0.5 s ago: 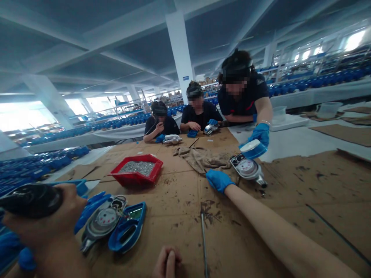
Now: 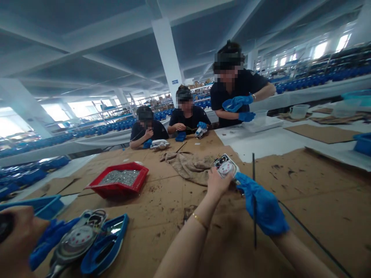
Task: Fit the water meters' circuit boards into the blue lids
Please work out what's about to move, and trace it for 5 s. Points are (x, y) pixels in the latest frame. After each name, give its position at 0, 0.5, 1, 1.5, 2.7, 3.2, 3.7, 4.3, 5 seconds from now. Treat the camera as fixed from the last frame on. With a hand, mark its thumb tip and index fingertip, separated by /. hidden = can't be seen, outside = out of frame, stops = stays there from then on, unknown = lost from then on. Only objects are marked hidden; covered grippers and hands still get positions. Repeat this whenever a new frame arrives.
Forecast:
thin black rod tool: (254, 201) (278, 212) (265, 219) (263, 220) (265, 202) (243, 211) (258, 225) (260, 225) (256, 226)
white and steel water meter body: (226, 168) (231, 181) (192, 229) (192, 235) (191, 246) (191, 246) (191, 246) (199, 246) (189, 266)
green circuit board: hidden hidden hidden hidden (225, 194) (227, 216) (237, 216) (235, 215) (231, 219)
left hand: (230, 175)/(218, 171) (236, 184)/(226, 173) (193, 251)/(189, 220) (197, 190)/(190, 196) (221, 197)/(218, 199) (233, 219)/(232, 218) (226, 227)/(228, 231) (142, 197)/(156, 205) (235, 241)/(221, 233)
right hand: (244, 189)/(236, 177) (266, 199)/(259, 187) (253, 208)/(247, 195) (251, 208)/(244, 196) (243, 185)/(235, 173) (224, 199)/(218, 189) (233, 216)/(229, 197) (239, 215)/(233, 193) (236, 219)/(230, 197)

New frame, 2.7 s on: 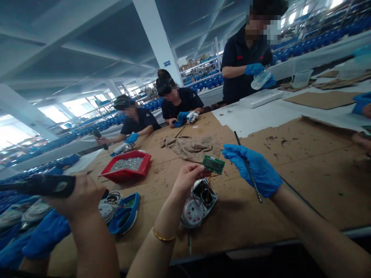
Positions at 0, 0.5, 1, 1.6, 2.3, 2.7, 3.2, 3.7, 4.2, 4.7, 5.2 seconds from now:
thin black rod tool: (248, 167) (230, 177) (243, 186) (245, 186) (241, 187) (238, 185) (236, 181) (238, 189) (231, 187) (247, 179) (234, 142)
white and steel water meter body: (198, 205) (198, 205) (198, 205) (195, 207) (190, 221) stops
green circuit board: (213, 164) (217, 182) (226, 182) (225, 181) (221, 184) (219, 181) (221, 180) (222, 182) (219, 183) (217, 181) (215, 181)
blue meter lid: (220, 133) (220, 133) (220, 133) (220, 133) (220, 133) (220, 133) (220, 133) (220, 133) (220, 133) (220, 133) (229, 150)
left hand: (209, 166)/(209, 170) (222, 184)/(222, 184) (218, 192)/(220, 195) (141, 175)/(156, 180) (223, 199)/(212, 195) (220, 189)/(221, 194) (229, 193)/(231, 190) (223, 195)/(225, 195) (215, 195)/(218, 194) (213, 193)/(217, 196) (212, 190)/(215, 194)
right hand: (229, 155)/(224, 146) (214, 169)/(210, 163) (223, 182)/(220, 168) (228, 181)/(224, 165) (225, 184)/(221, 168) (221, 181)/(216, 166) (223, 178)/(218, 167) (221, 182)/(218, 167) (220, 181)/(216, 166) (229, 166)/(222, 157) (229, 145)/(224, 145)

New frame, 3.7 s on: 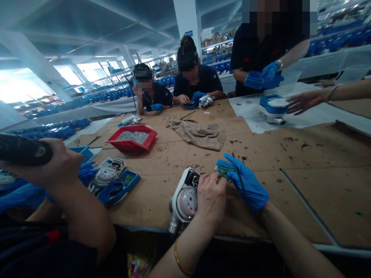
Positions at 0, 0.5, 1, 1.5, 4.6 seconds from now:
thin black rod tool: (241, 181) (233, 178) (254, 174) (246, 134) (262, 171)
blue meter lid: hidden (251, 123) (251, 123) (240, 139) (231, 182)
left hand: (224, 184)/(225, 185) (215, 182)/(218, 182) (214, 180)/(217, 183) (213, 177)/(216, 181) (217, 177)/(224, 179)
right hand: (225, 171)/(224, 156) (224, 170)/(222, 155) (237, 157)/(231, 147) (241, 137)/(234, 135) (243, 163)/(236, 154)

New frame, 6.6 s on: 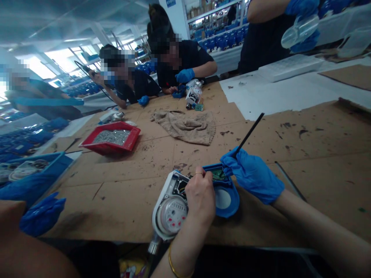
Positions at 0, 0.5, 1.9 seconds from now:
thin black rod tool: (243, 142) (247, 148) (276, 175)
white and steel water meter body: (172, 208) (186, 201) (175, 210)
left hand: (207, 179)/(209, 181) (183, 177)/(188, 177) (178, 182)/(170, 186)
right hand: (228, 159)/(226, 164) (227, 164)/(224, 170) (238, 179)/(236, 178)

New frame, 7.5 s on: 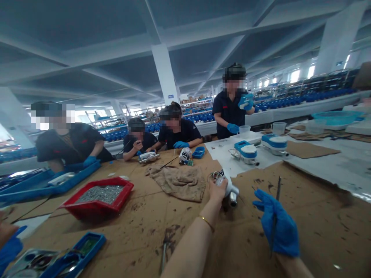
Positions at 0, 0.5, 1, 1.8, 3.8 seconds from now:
thin black rod tool: (275, 216) (271, 217) (253, 222) (223, 231) (212, 235)
white and steel water meter body: (225, 187) (206, 206) (165, 263) outside outside
green circuit board: hidden hidden hidden (195, 234) (196, 243)
left hand: (226, 179)/(218, 179) (210, 205)/(201, 195) outside/(157, 253) (196, 236)/(192, 238) unknown

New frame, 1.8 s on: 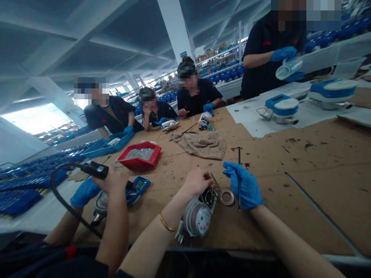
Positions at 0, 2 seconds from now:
thin black rod tool: (239, 179) (229, 179)
right hand: (230, 170)/(225, 165) (211, 204)/(212, 164)

